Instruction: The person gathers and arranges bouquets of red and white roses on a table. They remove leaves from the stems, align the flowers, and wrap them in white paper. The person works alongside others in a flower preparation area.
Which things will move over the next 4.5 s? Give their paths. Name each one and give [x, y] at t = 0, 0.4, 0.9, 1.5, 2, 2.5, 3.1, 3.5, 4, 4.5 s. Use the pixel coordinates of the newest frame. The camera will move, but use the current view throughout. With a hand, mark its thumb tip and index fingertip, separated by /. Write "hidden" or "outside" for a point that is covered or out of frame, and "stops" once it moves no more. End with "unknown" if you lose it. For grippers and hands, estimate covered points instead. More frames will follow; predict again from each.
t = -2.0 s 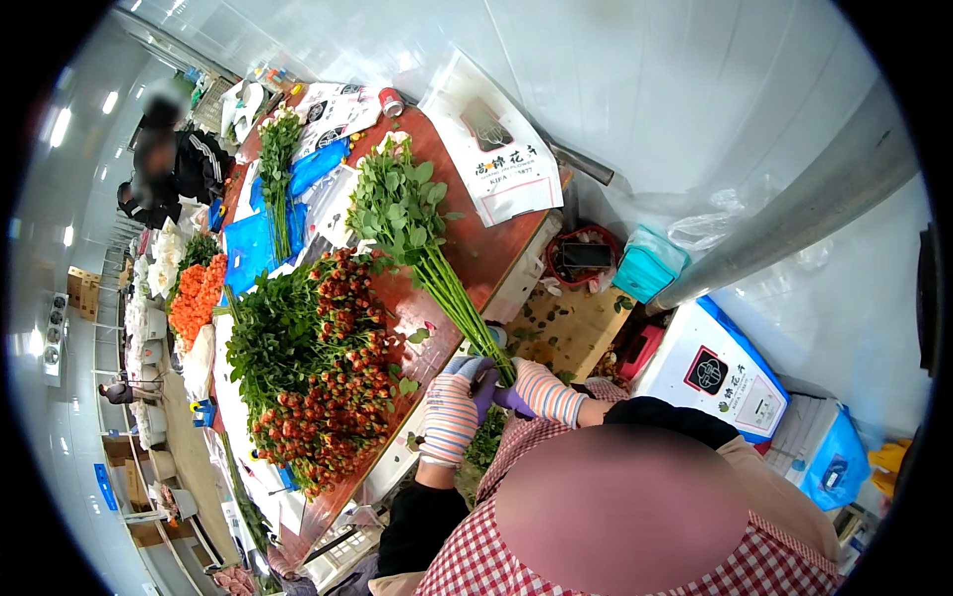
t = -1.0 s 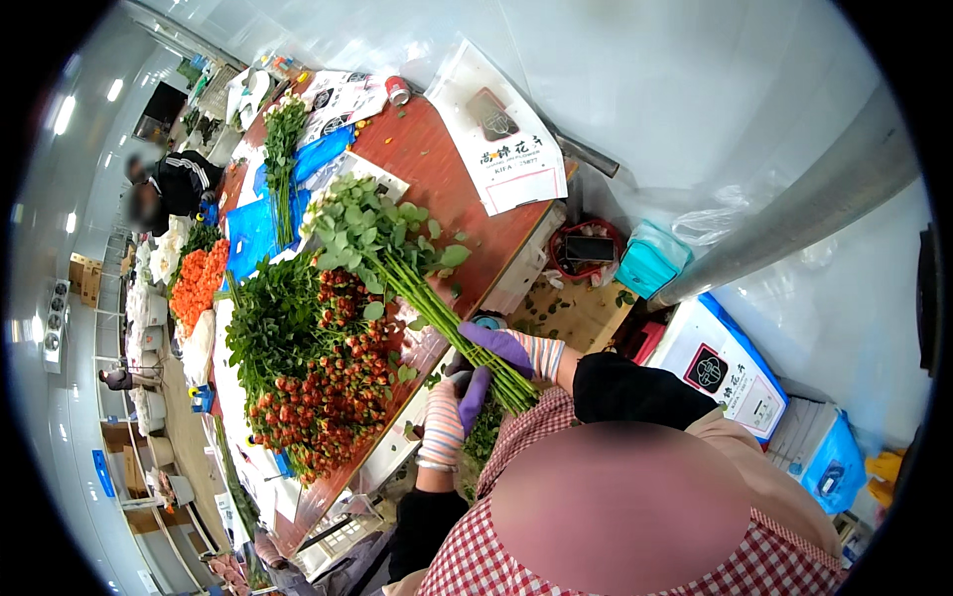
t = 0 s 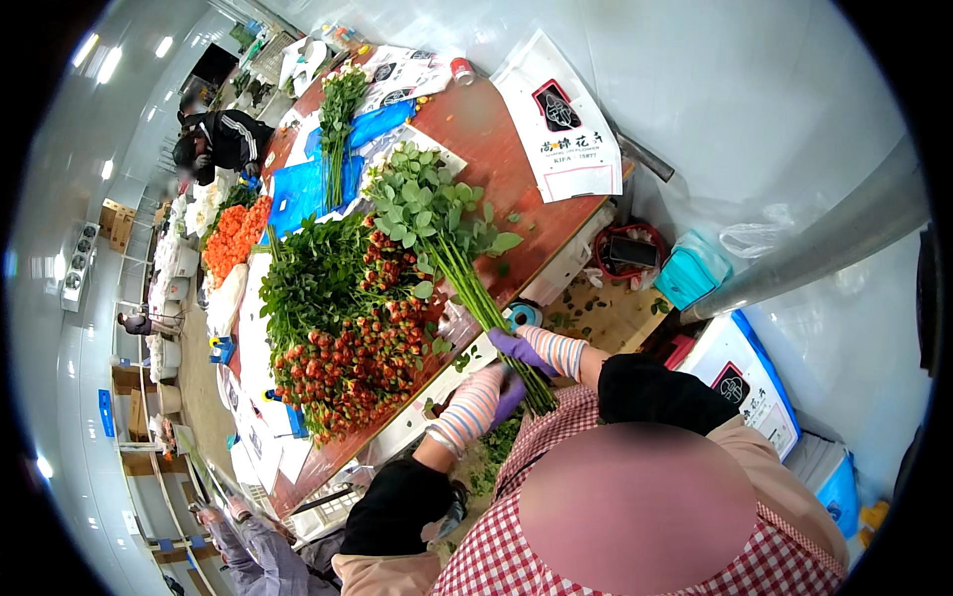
bunch of pale pink roses: [435, 231] [426, 240] [418, 240] [407, 243] [405, 249] [431, 255] [434, 247] [438, 240] [433, 242] [472, 227]
left hand: [512, 387]/[505, 386] [523, 457]/[512, 457] [426, 506]/[449, 521] [459, 504]/[467, 508] [413, 550]/[423, 557] [430, 478]/[432, 472] [484, 364]/[477, 354] [480, 354]/[449, 353] [484, 368]/[472, 361] [443, 387]/[435, 379]
right hand: [491, 333]/[494, 345] [492, 353]/[467, 347] [443, 354]/[426, 354] [443, 362]/[417, 360] [447, 362]/[424, 359] [533, 377]/[512, 358] [581, 343]/[584, 350] [630, 359]/[628, 363] stops

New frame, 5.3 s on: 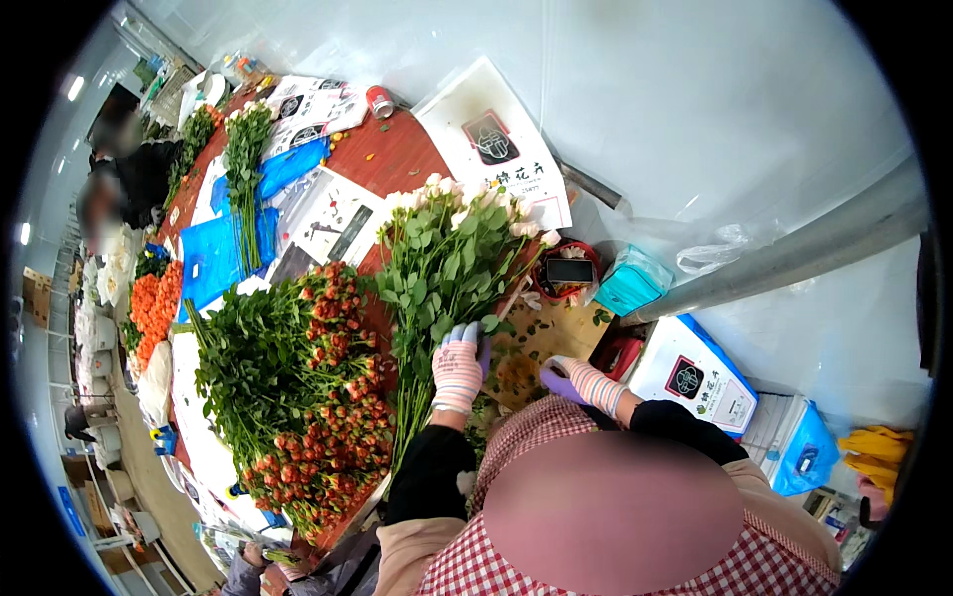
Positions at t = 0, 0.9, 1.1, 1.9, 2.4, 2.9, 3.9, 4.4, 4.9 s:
bunch of pale pink roses: [439, 283] [401, 257] [403, 265] stops
pale pink rose stem: hidden hidden [359, 294] [305, 289] [473, 326] [495, 354] [457, 356] [451, 361] [449, 376]
pale pink rose stem: hidden hidden hidden hidden hidden hidden [312, 300] [352, 313] [422, 340]
left hand: [483, 343]/[477, 330] [424, 280]/[419, 261] [380, 343]/[369, 335] [307, 387]/[306, 382] [434, 451]/[441, 453] [416, 317]/[403, 316] [317, 363]/[305, 345] [371, 391]/[370, 376] [419, 413]/[415, 399]
right hand: [545, 376]/[543, 374] [533, 309]/[532, 308] [507, 300]/[504, 306] [458, 352]/[453, 364] [453, 324]/[428, 331] [479, 375]/[467, 366] [442, 372]/[423, 368] [456, 371]/[423, 365] [437, 407]/[423, 397]

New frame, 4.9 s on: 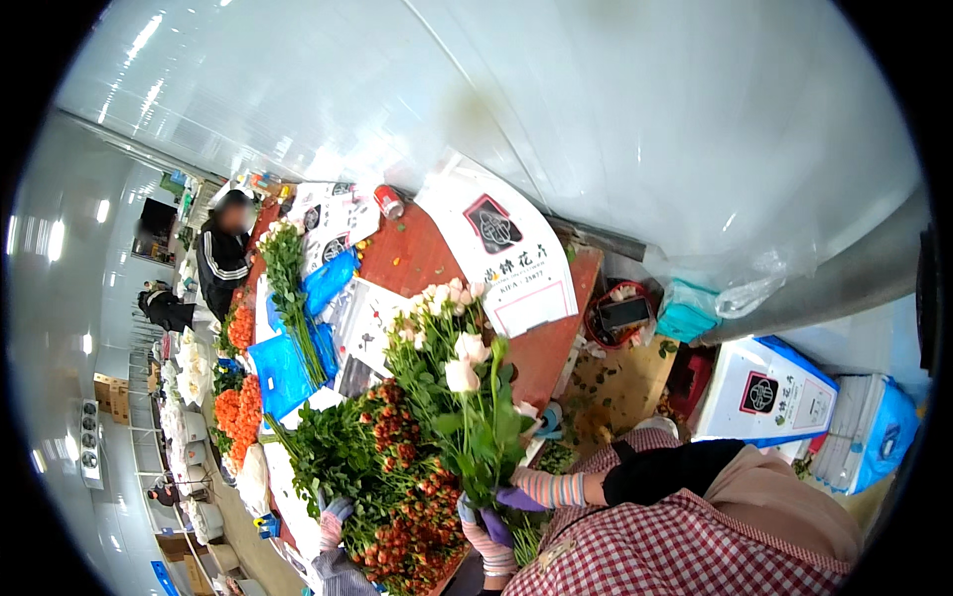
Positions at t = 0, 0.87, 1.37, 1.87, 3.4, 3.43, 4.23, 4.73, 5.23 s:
pale pink rose stem: [479, 432] [536, 414] [523, 413] hidden hidden hidden hidden hidden hidden
pale pink rose stem: hidden [424, 407] [390, 416] [463, 466] hidden hidden hidden hidden hidden
pale pink rose stem: hidden hidden hidden hidden [423, 384] [418, 386] [367, 417] [337, 448] [463, 465]
small bouquet of pale pink roses: [491, 447] [532, 429] [522, 428] [495, 476] [546, 416] [545, 417] [528, 426] [494, 431] [487, 471]
left hand: [480, 503]/[476, 491] [445, 439]/[430, 436] [400, 472]/[399, 460] [471, 527]/[455, 514] [439, 411]/[432, 411] [436, 413]/[430, 411] [370, 457]/[348, 439] [340, 512]/[322, 491] [478, 540]/[459, 523]
right hand: [505, 485]/[491, 477] [514, 472]/[502, 459] [498, 466]/[485, 466] [501, 492]/[479, 495] [521, 456]/[508, 456] [518, 458]/[505, 458] [503, 476]/[493, 466] [492, 464]/[476, 469] [483, 506]/[467, 503]

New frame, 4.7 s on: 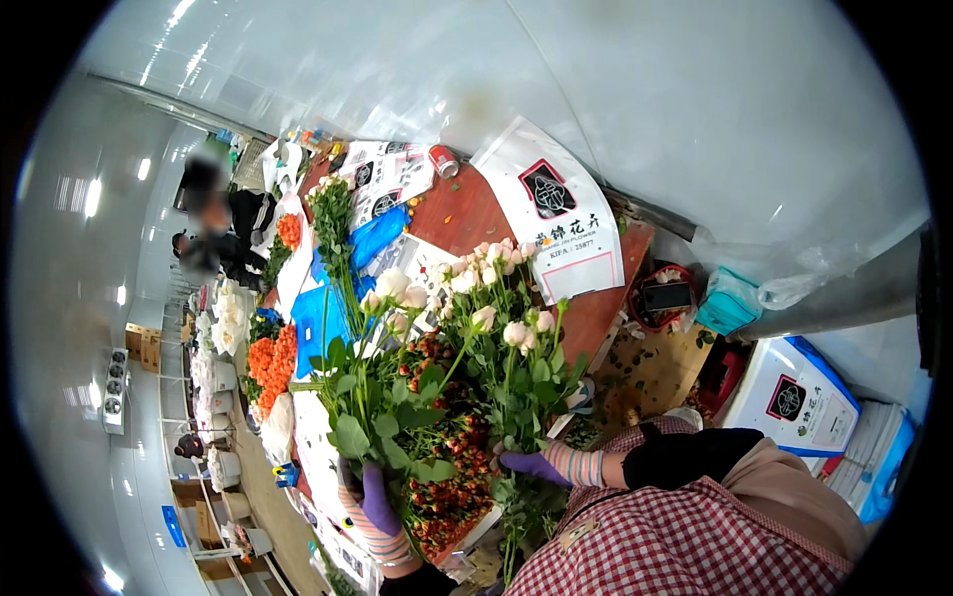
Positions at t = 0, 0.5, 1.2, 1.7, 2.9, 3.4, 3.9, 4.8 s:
pale pink rose stem: [372, 402] [493, 432] hidden hidden hidden hidden hidden hidden
pale pink rose stem: hidden hidden hidden hidden hidden hidden [469, 353] [504, 462]
small bouquet of pale pink roses: [527, 402] [515, 440] [508, 441] [533, 411] [534, 459] [565, 389] [593, 390] [534, 465]
left hand: [367, 465]/[353, 444] [497, 506]/[481, 488] [502, 509]/[482, 495] [496, 498]/[478, 475] [490, 530]/[497, 531] [455, 551]/[460, 549] [487, 390]/[466, 379] [496, 515]/[481, 503]
right hand: [521, 435]/[505, 439] [507, 475]/[492, 472] [512, 489]/[498, 486] [504, 480]/[497, 464] [552, 497]/[524, 503] [534, 444]/[530, 454] [552, 444]/[551, 453] [531, 465]/[513, 467]

